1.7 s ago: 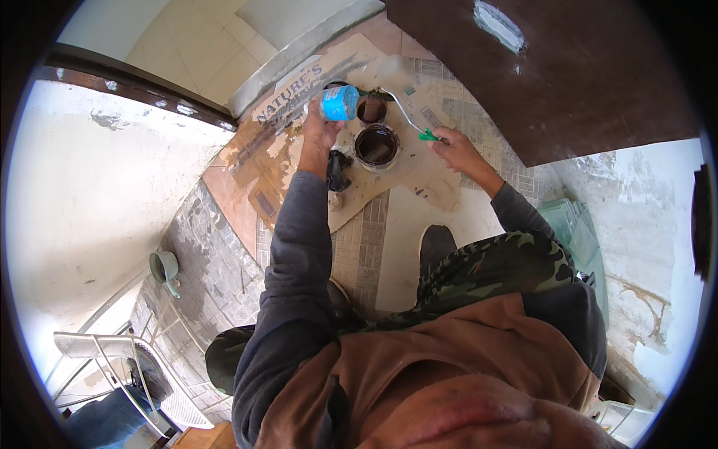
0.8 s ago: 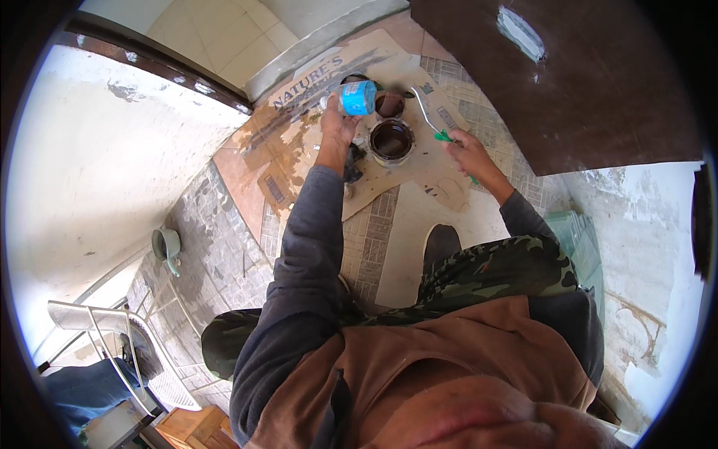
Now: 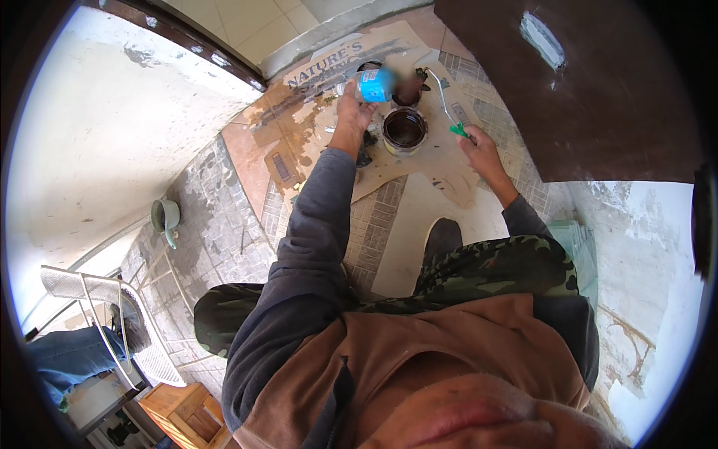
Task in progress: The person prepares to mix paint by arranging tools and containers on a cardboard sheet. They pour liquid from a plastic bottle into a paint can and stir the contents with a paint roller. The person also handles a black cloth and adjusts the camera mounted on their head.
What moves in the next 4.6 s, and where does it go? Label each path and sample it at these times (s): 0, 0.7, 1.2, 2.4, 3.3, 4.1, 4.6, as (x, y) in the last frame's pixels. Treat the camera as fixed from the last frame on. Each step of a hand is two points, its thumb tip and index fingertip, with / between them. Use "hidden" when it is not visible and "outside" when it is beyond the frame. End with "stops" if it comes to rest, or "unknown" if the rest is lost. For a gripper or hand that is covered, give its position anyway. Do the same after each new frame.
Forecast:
left hand: (348, 79)/(357, 84) (348, 80)/(359, 86) (350, 78)/(347, 88) (364, 108)/(357, 77) (384, 122)/(360, 81) stops

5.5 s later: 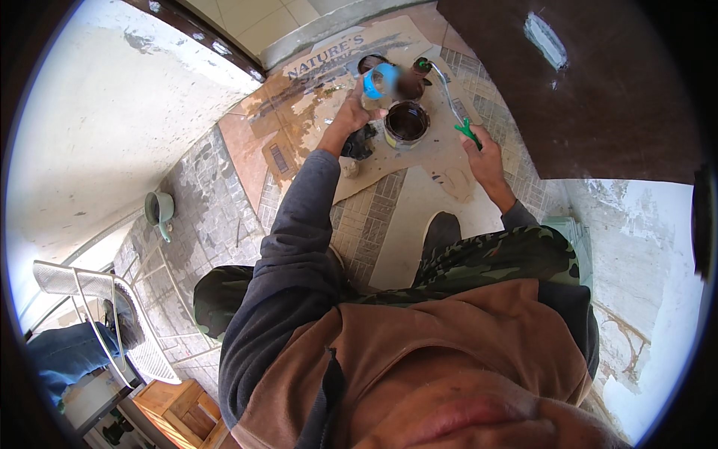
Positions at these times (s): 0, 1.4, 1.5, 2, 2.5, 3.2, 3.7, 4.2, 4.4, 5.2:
small paint roller with green handle: (451, 104) (450, 104) (450, 104) (441, 109) (445, 102) (440, 107) (436, 104) (436, 96) (445, 96) (439, 98)
right hand: (463, 138)/(466, 128) (464, 137)/(466, 128) (463, 136)/(465, 127) (456, 135)/(457, 126) (459, 126)/(458, 129) (456, 133)/(458, 127) (453, 129)/(457, 120) (454, 125)/(458, 112) (462, 124)/(466, 115) (453, 121)/(455, 113)

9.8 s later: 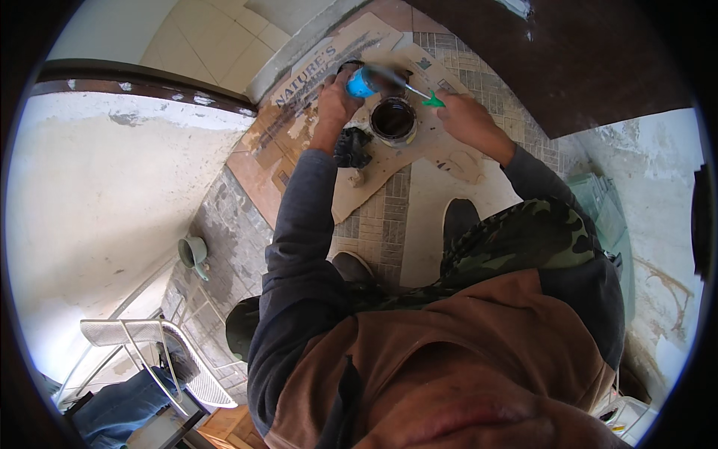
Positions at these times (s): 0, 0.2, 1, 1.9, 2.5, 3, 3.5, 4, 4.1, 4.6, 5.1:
small paint roller with green handle: (413, 90) (417, 85) (424, 86) (427, 87) (434, 87) (435, 83) (434, 80) (434, 77) (427, 85) (426, 88) (440, 82)
right hand: (439, 110)/(438, 99) (441, 106)/(442, 98) (444, 110)/(445, 107) (450, 112)/(452, 106) (460, 108)/(462, 108) (460, 103)/(460, 102) (462, 107)/(463, 104) (459, 100)/(458, 97) (453, 106)/(452, 106) (450, 109)/(449, 110) (460, 107)/(462, 113)

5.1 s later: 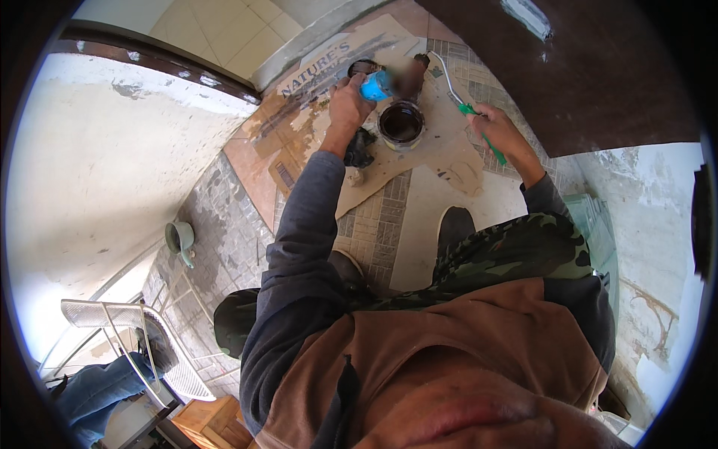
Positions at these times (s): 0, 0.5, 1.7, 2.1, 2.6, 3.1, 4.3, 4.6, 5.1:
clear plastic bottle with blue label: (370, 86) (370, 86) (357, 84) (357, 88) (358, 89) (357, 90) (359, 94) (356, 90) (355, 90)
small paint roller with green handle: (452, 91) (436, 109) (439, 99) (441, 95) (449, 91) (437, 94) (441, 94) (438, 96) (439, 103)
left hand: (370, 103)/(365, 77) (372, 102)/(365, 76) (358, 97)/(355, 73) (356, 98)/(355, 76) (358, 102)/(355, 77) (357, 103)/(355, 78) (363, 112)/(350, 80) (361, 107)/(348, 74) (359, 109)/(346, 74)
right hand: (469, 118)/(470, 124) (465, 135)/(466, 124) (458, 125)/(459, 117) (459, 125)/(458, 124) (466, 122)/(464, 122) (457, 122)/(456, 122) (464, 127)/(464, 117) (459, 129)/(459, 120) (459, 133)/(459, 123)

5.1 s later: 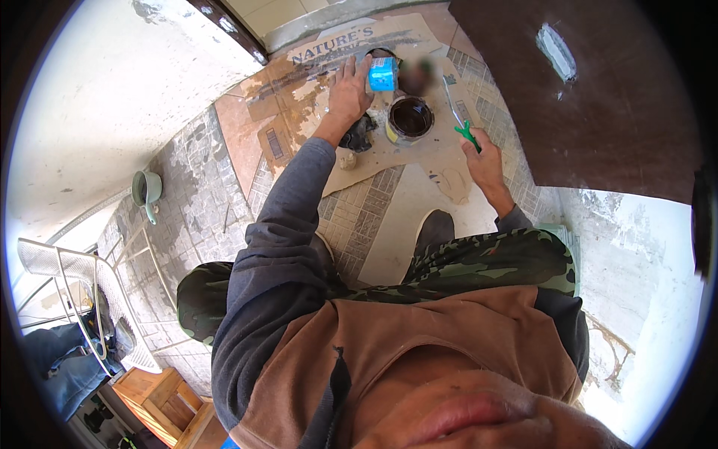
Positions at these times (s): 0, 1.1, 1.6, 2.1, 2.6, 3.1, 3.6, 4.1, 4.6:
small paint roller with green handle: (452, 108) (433, 134) (433, 133) (425, 124) (438, 133) (438, 143) (442, 149) (452, 147) (441, 147)
open can of dark brown paint: (409, 119) (409, 119) (409, 119) (409, 119) (413, 119) (409, 124) (412, 127) (417, 137) (411, 127)
left hand: (370, 94)/(368, 56) (359, 99)/(370, 62) (362, 105)/(367, 66) (385, 134)/(371, 99) (424, 145)/(392, 102) (416, 147)/(402, 107) (414, 149)/(402, 105) (410, 154)/(411, 110) (405, 149)/(400, 105)
right hand: (464, 141)/(466, 132) (456, 161)/(459, 153) (458, 152)/(461, 148) (456, 142)/(457, 140) (465, 154)/(467, 148) (461, 169)/(466, 159) (460, 175)/(463, 171) (486, 156)/(483, 144) (468, 175)/(469, 168)

